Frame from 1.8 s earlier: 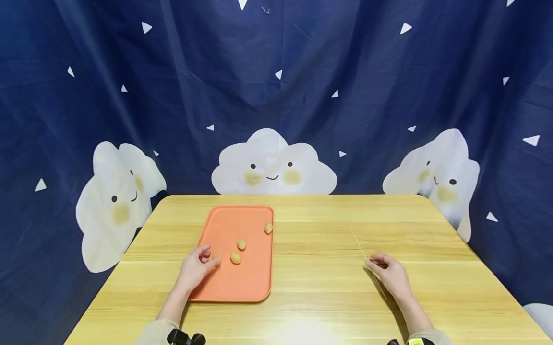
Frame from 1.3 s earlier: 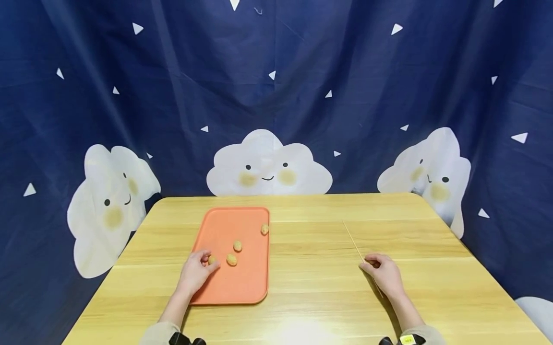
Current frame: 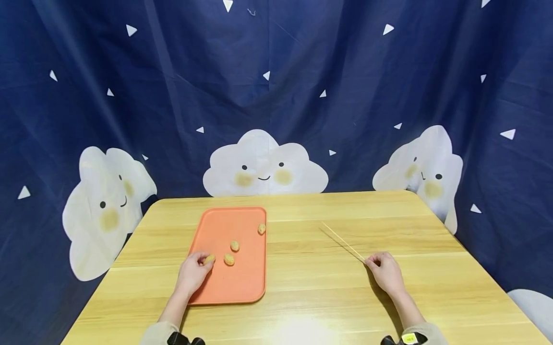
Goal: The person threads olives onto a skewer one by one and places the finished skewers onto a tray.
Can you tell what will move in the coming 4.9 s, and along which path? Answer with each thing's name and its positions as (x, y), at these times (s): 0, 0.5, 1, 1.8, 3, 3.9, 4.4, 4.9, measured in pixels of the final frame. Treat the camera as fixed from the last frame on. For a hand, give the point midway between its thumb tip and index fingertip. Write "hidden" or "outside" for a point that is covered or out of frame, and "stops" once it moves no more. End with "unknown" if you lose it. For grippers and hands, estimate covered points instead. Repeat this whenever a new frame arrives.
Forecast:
thin wooden skewer: (351, 248) (353, 247) (348, 253) (328, 259) (323, 268) stops
yellow-green olive: (210, 259) (214, 251) (237, 245) (256, 251) (268, 260) stops
left hand: (209, 260) (214, 251) (237, 246) (256, 253) (269, 261) (270, 264) stops
right hand: (368, 265) (370, 265) (368, 268) (354, 270) stops

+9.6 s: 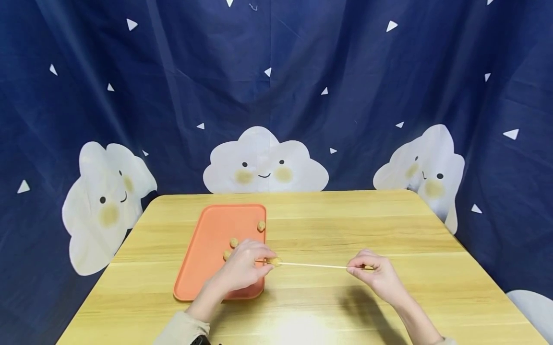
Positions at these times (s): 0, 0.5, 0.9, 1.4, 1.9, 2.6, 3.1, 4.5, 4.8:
thin wooden skewer: (316, 265) (316, 266) (313, 267) (312, 265) (310, 264) (304, 264) (298, 263) (283, 272) (284, 271)
yellow-green olive: (274, 262) (275, 262) (276, 263) (277, 262) (277, 261) (278, 262) (279, 262) (290, 271) (291, 271)
left hand: (274, 263) (276, 264) (276, 265) (277, 264) (278, 264) (280, 264) (280, 264) (291, 274) (292, 274)
right hand: (347, 272) (347, 272) (344, 273) (342, 271) (340, 271) (332, 271) (327, 270) (314, 277) (312, 278)

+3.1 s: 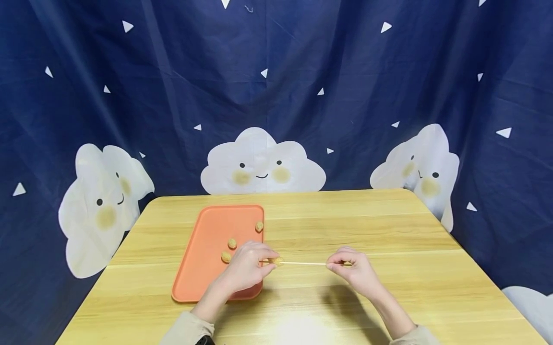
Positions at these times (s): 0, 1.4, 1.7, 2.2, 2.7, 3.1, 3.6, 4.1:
thin wooden skewer: (296, 263) (281, 271) (282, 271) (282, 271) (313, 261) (322, 262) (320, 265) (318, 264)
yellow-green olive: (276, 262) (288, 270) (289, 271) (291, 269) (320, 262) (328, 263) (326, 265) (324, 265)
left hand: (278, 264) (289, 273) (290, 273) (287, 271) (251, 248) (231, 246) (225, 258) (228, 260)
right hand: (325, 270) (312, 276) (310, 277) (314, 275) (343, 270) (353, 272) (351, 274) (349, 274)

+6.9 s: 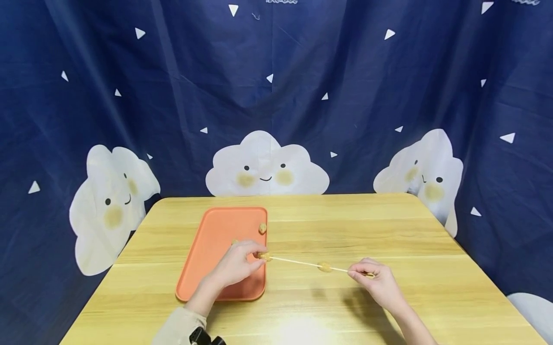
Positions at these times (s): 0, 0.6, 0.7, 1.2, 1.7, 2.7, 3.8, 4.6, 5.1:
thin wooden skewer: (318, 265) (315, 266) (315, 266) (313, 266) (310, 266) (305, 267) (300, 266) (296, 268) (295, 269)
yellow-green olive: (324, 267) (322, 268) (322, 268) (320, 267) (317, 267) (312, 268) (308, 267) (304, 269) (302, 270)
yellow-green olive: (265, 257) (269, 258) (269, 258) (271, 259) (273, 260) (273, 263) (277, 263) (282, 266) (286, 268)
left hand: (265, 258) (268, 259) (268, 259) (270, 259) (273, 261) (274, 263) (279, 266) (284, 269) (287, 272)
right hand: (348, 276) (345, 276) (344, 276) (343, 276) (340, 276) (334, 275) (329, 275) (326, 276) (325, 277)

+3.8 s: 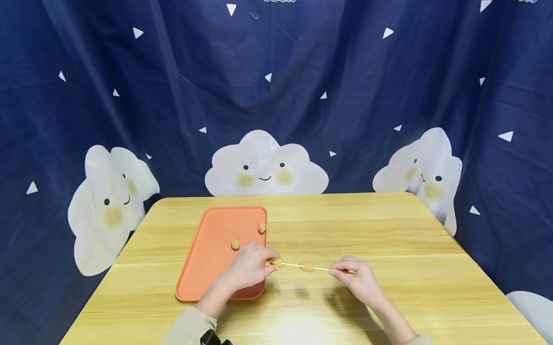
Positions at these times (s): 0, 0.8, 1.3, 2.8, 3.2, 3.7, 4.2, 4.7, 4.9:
thin wooden skewer: (299, 265) (295, 267) (294, 268) (320, 270) stops
yellow-green olive: (307, 266) (303, 268) (302, 269) (326, 270) stops
yellow-green olive: (276, 263) (281, 265) (285, 267) (310, 269) stops
left hand: (278, 265) (283, 268) (286, 271) (236, 255) (231, 250) (234, 241) (236, 245) stops
right hand: (328, 274) (325, 275) (324, 276) (349, 276) stops

